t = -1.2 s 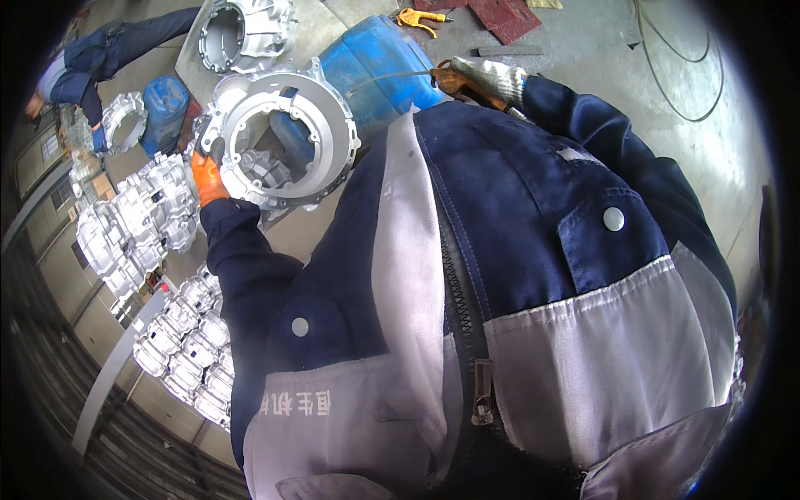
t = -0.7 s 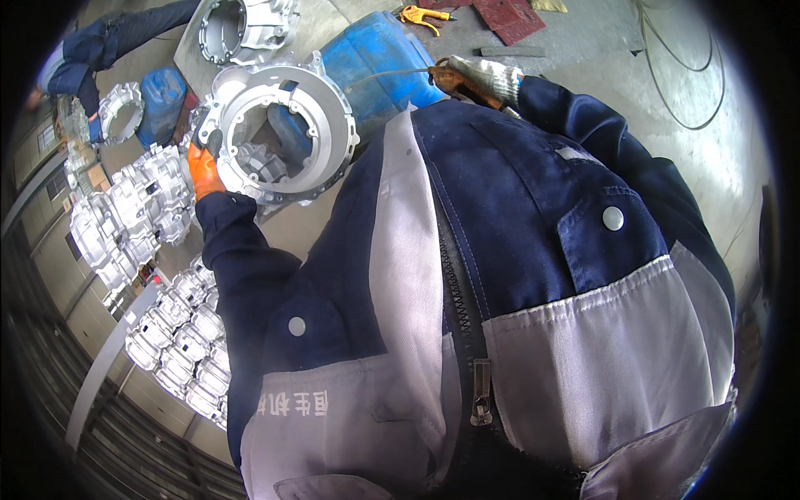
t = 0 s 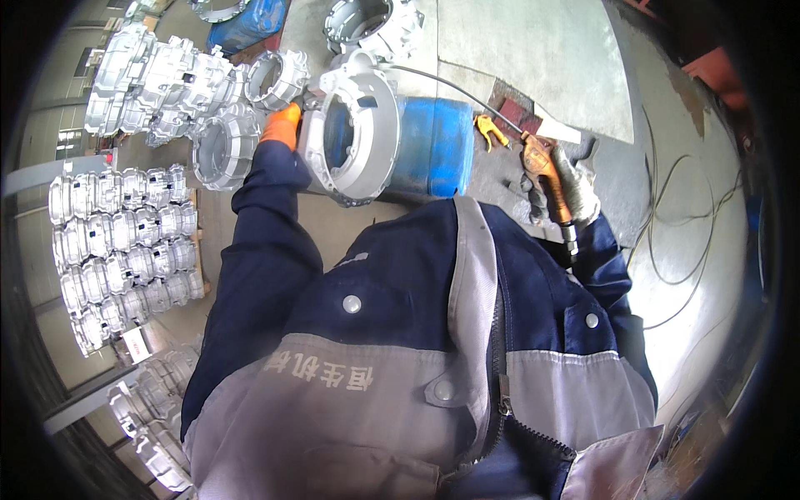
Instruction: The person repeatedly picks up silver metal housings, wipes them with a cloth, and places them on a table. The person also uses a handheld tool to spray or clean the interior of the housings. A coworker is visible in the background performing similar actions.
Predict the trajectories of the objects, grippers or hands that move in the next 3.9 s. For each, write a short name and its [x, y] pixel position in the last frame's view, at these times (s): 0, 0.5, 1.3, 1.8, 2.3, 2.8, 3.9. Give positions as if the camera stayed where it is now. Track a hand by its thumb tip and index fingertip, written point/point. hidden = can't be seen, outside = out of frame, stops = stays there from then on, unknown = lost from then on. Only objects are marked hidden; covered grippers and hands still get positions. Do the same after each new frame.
silver bell-shaped metal housing: [350, 131] [342, 143] [302, 144] [187, 125] [201, 144] stops
orange air gun with long nozzle: [539, 160] [532, 170] [492, 149] [466, 111] [450, 95] [459, 109] [490, 215]
left hand: [296, 111]/[292, 116] [275, 143]/[274, 139] [258, 131]/[242, 118] [162, 161]/[158, 170] [215, 182]/[208, 178] [233, 193]/[238, 191] [387, 35]/[382, 34]
right hand: [561, 151]/[533, 172] [551, 158]/[523, 162] [507, 134]/[479, 158] [480, 95]/[459, 114] [458, 76]/[447, 97] [470, 86]/[456, 107] [513, 206]/[500, 200]

